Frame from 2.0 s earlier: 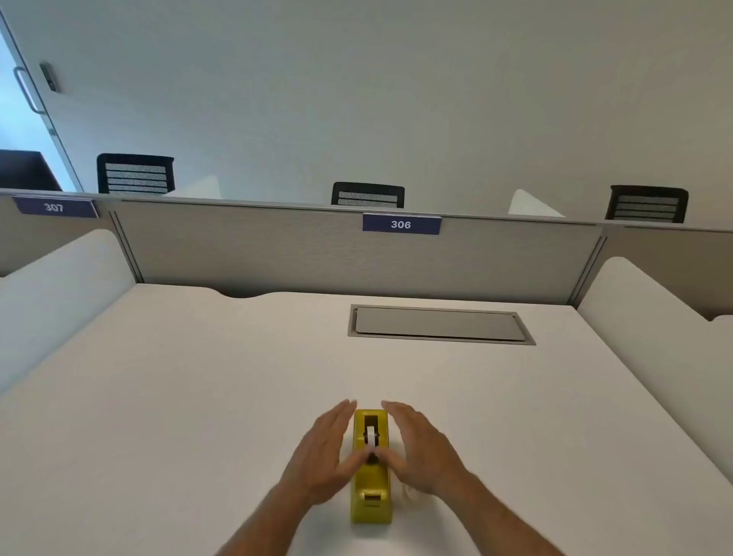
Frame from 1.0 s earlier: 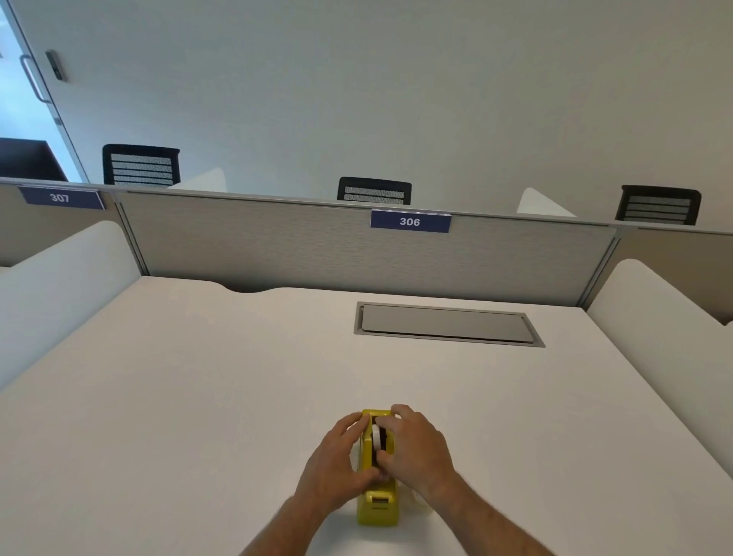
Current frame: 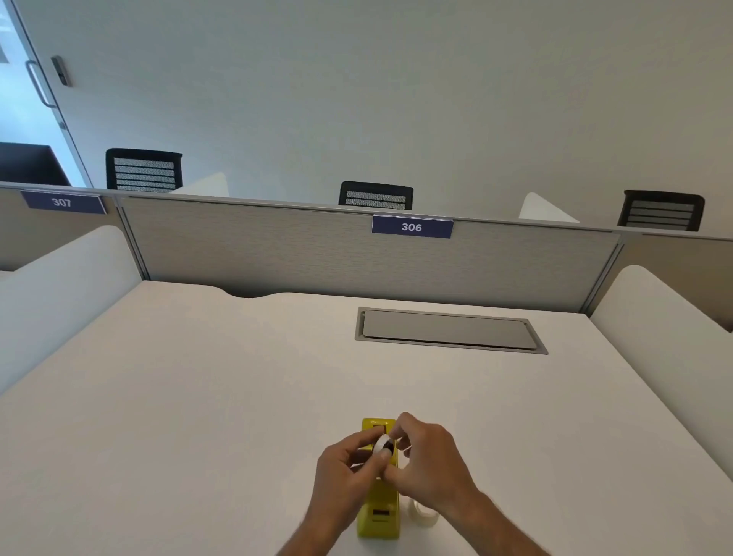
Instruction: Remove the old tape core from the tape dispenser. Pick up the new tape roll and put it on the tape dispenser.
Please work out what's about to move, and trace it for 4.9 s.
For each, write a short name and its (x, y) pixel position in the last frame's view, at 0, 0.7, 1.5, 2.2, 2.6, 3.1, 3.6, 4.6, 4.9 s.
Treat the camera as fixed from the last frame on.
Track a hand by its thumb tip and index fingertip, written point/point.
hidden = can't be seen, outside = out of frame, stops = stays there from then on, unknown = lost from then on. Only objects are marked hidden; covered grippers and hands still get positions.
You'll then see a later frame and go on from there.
empty white tape core: (384, 445) (389, 455) (394, 448) (434, 459) (434, 471) (432, 467) hidden hidden hidden
clear tape roll: (424, 511) (424, 511) (424, 511) (424, 511) (424, 511) (424, 503) (407, 454) (394, 452) (395, 454)
left hand: (382, 453)/(384, 430) (385, 462)/(395, 436) (385, 457)/(390, 434) (385, 455)/(383, 437) (385, 456)/(385, 438) (386, 455)/(386, 439) (385, 454)/(392, 440) (388, 446)/(400, 436) (389, 450)/(397, 437)
right hand: (378, 462)/(389, 444) (391, 454)/(388, 450) (398, 444)/(392, 437) (447, 461)/(444, 464) (438, 465)/(445, 472) (407, 514)/(419, 480) (398, 468)/(409, 439) (398, 451)/(394, 441) (398, 454)/(394, 442)

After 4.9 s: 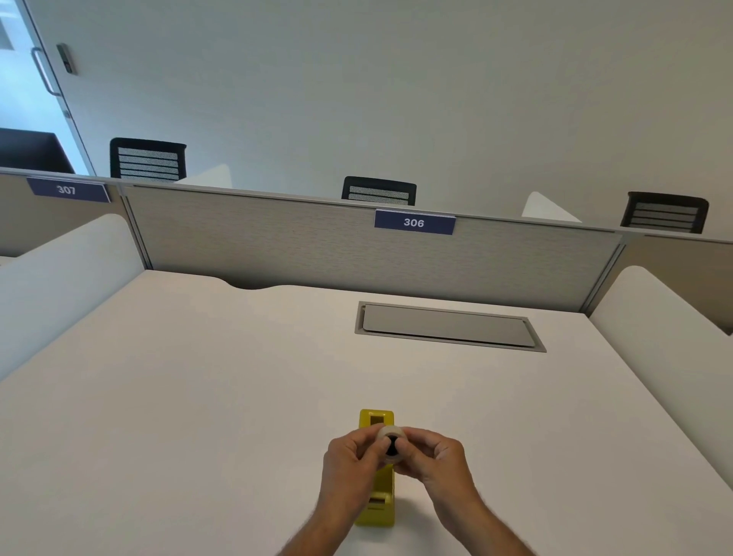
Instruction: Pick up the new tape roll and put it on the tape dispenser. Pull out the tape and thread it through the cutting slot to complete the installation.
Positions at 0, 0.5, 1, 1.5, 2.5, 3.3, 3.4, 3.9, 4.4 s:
black dispenser spindle: (392, 445) (384, 438) (380, 435) (380, 437) (381, 438) (381, 440) (381, 440) hidden hidden
clear tape roll: (392, 443) (378, 435) stops
left hand: (385, 440)/(394, 427) (379, 430)/(379, 422) (366, 447)/(380, 426) (369, 441)/(377, 428) (365, 434)/(364, 428) (369, 443)/(376, 433) (370, 443)/(374, 430) (377, 454)/(377, 413) (378, 448)/(377, 412)
right hand: (395, 443)/(391, 433) (378, 450)/(382, 424) (379, 447)/(376, 425) (379, 444)/(376, 429) (378, 443)/(372, 434) (380, 445)/(376, 435) (378, 445)/(375, 436) (375, 443)/(373, 431) (375, 438)/(377, 441)

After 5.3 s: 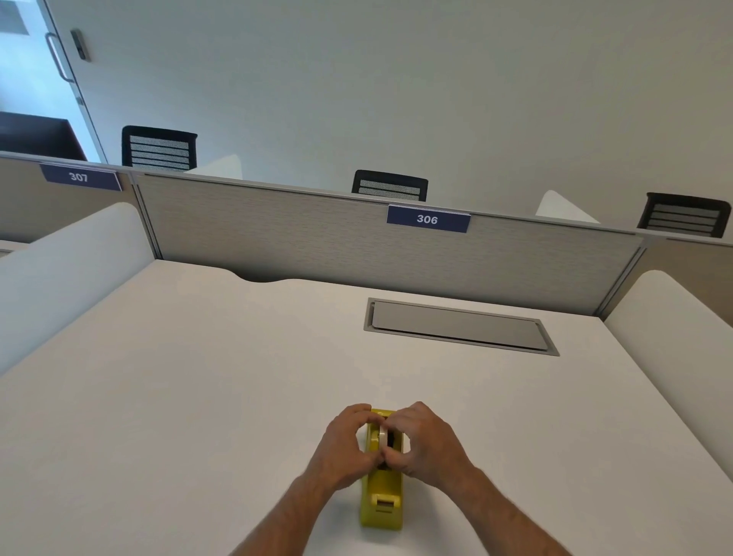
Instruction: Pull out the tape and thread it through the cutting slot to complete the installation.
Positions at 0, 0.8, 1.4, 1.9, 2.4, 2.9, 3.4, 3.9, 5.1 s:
right hand: (381, 445)/(381, 428) (385, 430)/(382, 431) (383, 452)/(382, 431) (385, 442)/(383, 435) (385, 441)/(382, 435) (384, 448)/(381, 435) (386, 442)/(382, 436) (380, 458)/(380, 430) (385, 446)/(382, 431)

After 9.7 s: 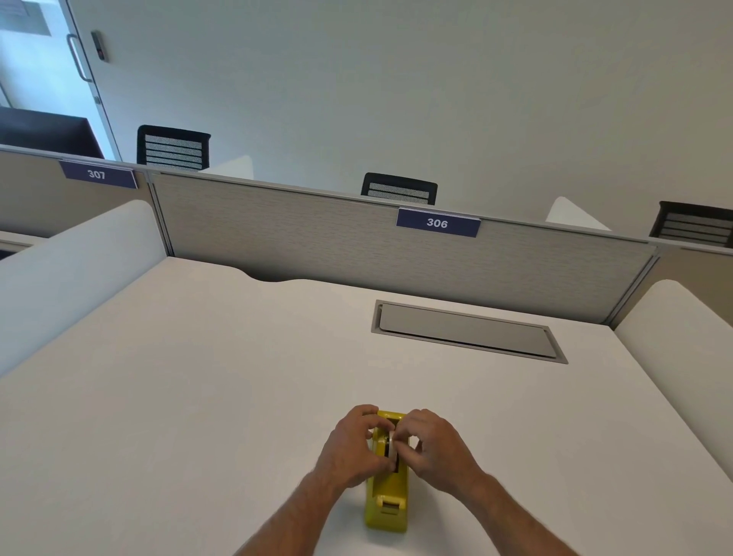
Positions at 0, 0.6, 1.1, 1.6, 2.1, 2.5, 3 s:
left hand: (400, 467)/(395, 429) (402, 474)/(391, 415) (392, 487)/(381, 409) stops
right hand: (396, 441)/(393, 441) (396, 435)/(395, 437) (396, 452)/(394, 449) (393, 473)/(393, 475) (392, 496)/(394, 499) (389, 500)/(386, 500) (394, 525)/(392, 520)

